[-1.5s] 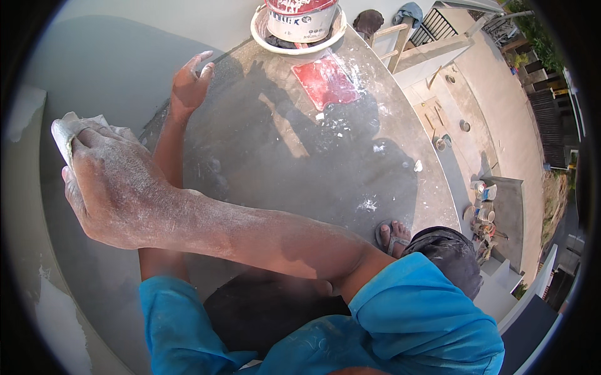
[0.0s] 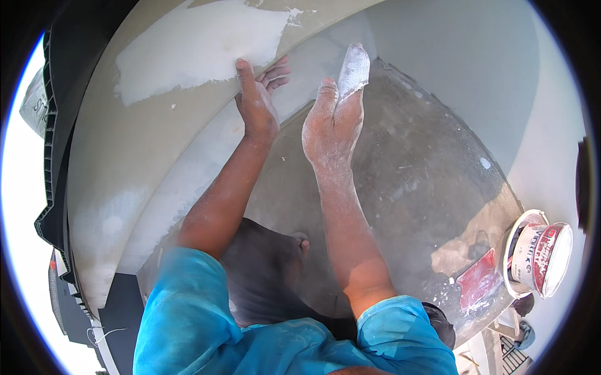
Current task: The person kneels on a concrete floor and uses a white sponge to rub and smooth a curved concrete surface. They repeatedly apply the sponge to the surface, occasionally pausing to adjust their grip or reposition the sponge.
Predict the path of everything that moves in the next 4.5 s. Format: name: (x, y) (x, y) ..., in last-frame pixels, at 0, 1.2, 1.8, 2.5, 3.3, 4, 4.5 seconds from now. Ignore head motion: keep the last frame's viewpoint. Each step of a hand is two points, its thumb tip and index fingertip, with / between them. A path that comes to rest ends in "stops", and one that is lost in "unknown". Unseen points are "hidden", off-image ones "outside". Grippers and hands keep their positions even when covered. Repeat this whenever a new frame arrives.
white sanding sponge pad: (354, 71) (187, 125) (196, 110) (252, 85) (253, 72) (259, 66) (311, 9)
left hand: (237, 60)/(256, 54) (179, 114)/(209, 80) (276, 123)/(279, 116) (283, 132)/(284, 121) (289, 134)/(295, 125) (291, 131)/(298, 119) (283, 149)/(286, 133)
right hand: (323, 83)/(353, 55) (169, 157)/(172, 123) (173, 151)/(176, 124) (259, 103)/(257, 75) (221, 82)/(255, 48) (223, 78)/(249, 49) (258, 31)/outside

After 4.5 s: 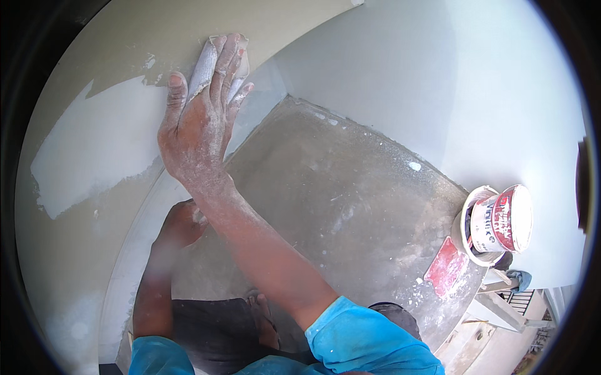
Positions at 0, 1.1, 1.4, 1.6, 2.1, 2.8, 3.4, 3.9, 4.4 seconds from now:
white sanding sponge pad: (219, 66) hidden hidden (228, 74) (158, 150) (184, 121) (132, 207) (162, 106) (199, 79)
left hand: (212, 217)/(212, 199) (218, 205)/(219, 191) (214, 207)/(214, 194) (209, 211)/(211, 201) (215, 213)/(218, 200) (214, 215)/(216, 203) (218, 201)/(219, 183) (203, 195)/(202, 176) (207, 204)/(204, 188)

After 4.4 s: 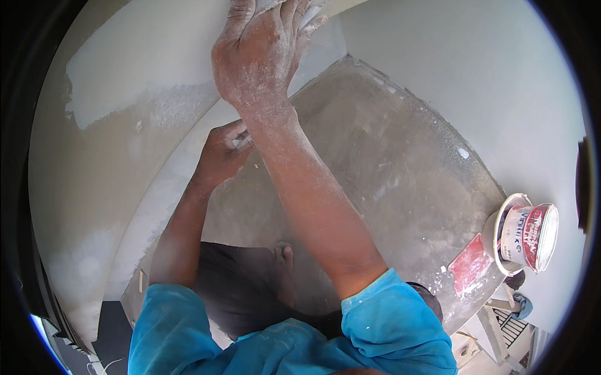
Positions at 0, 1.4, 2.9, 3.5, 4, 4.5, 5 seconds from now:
white sanding sponge pad: (286, 7) (171, 38) (287, 127) (259, 117) (138, 170) (134, 82) (125, 54)
left hand: (263, 141)/(262, 125) (286, 144)/(286, 129) (259, 123)/(290, 91) (291, 163)/(255, 69) (147, 174)/(134, 130) (186, 86)/(174, 36) (143, 66)/(156, 16)
right hand: (210, 26)/outside (176, 64)/(199, 6) (296, 117)/(298, 70) (265, 85)/(269, 62) unknown

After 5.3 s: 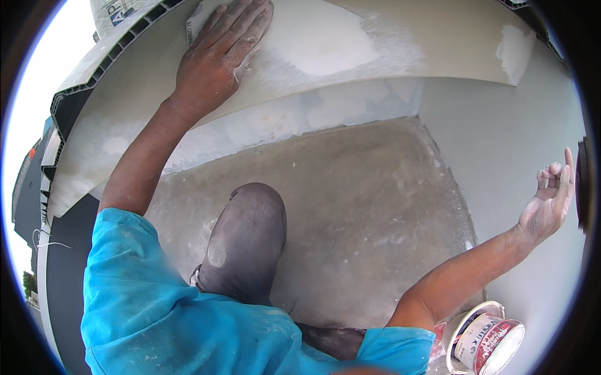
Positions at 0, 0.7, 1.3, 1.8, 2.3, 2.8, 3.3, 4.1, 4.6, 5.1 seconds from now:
white sanding sponge pad: (225, 26) (192, 59) (214, 36) (189, 79) (247, 42) (252, 44) (232, 49) (276, 21) (217, 41) (279, 11)
left hand: (246, 45)/(271, 18) (214, 70)/(230, 42) (239, 51)/(255, 19) (218, 97)/(221, 67) (260, 79)/(280, 44) (270, 76)/(287, 40) (257, 75)/(274, 43) (281, 47)/(310, 24) (240, 62)/(259, 32) (294, 28)/(321, 4)
right hand: (563, 167)/(563, 151) (557, 161)/(557, 147) (550, 152)/(550, 138) (553, 151)/(550, 137) (546, 134)/(544, 119) (542, 132)/(541, 119) (547, 137)/(547, 124) (544, 130)/(541, 114) (545, 136)/(540, 122) (531, 115)/(525, 101)

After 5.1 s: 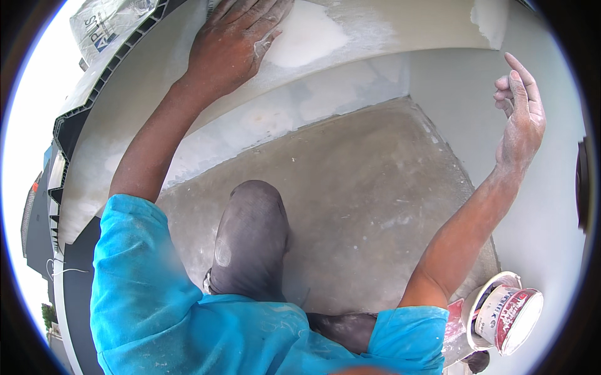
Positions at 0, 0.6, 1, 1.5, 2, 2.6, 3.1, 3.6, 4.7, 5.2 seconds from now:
white sanding sponge pad: (246, 17) (211, 58) (215, 79) (226, 52) (254, 29) (307, 33) (300, 48) (280, 38) (270, 35) (297, 31)
left hand: (263, 30)/(284, 3) (238, 75)/(248, 43) (243, 98)/(250, 65) (254, 78)/(264, 44) (282, 57)/(296, 24) (315, 36)/(326, 5) (298, 58)/(306, 27) (293, 59)/(308, 27) (293, 59)/(314, 31) (314, 30)/(335, 4)
right hand: (510, 70)/(503, 58) (500, 68)/(492, 58) (500, 65)/(494, 53) (516, 77)/(509, 64) (509, 75)/(503, 64) (496, 71)/(489, 61) (502, 73)/(495, 62) (503, 69)/(497, 58) (524, 84)/(518, 72) (505, 72)/(498, 60)

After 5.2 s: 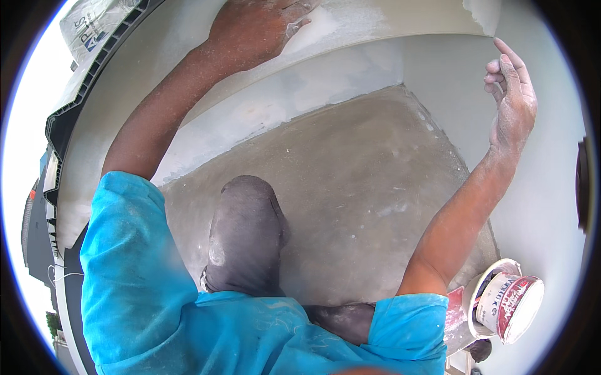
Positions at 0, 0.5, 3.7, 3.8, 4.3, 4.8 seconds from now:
white sanding sponge pad: (286, 19) (284, 24) (305, 53) (250, 71) (240, 35) (395, 50)
left hand: (304, 17)/outside (296, 23)/outside (304, 64)/(325, 41) (275, 90)/(295, 67) (263, 58)/(277, 27) (402, 77)/(411, 60)
right hand: (501, 55)/(493, 43) (495, 49)/(489, 38) (502, 60)/(497, 47) (512, 67)/(508, 54) (499, 65)/(492, 56) (477, 39)/(464, 27)

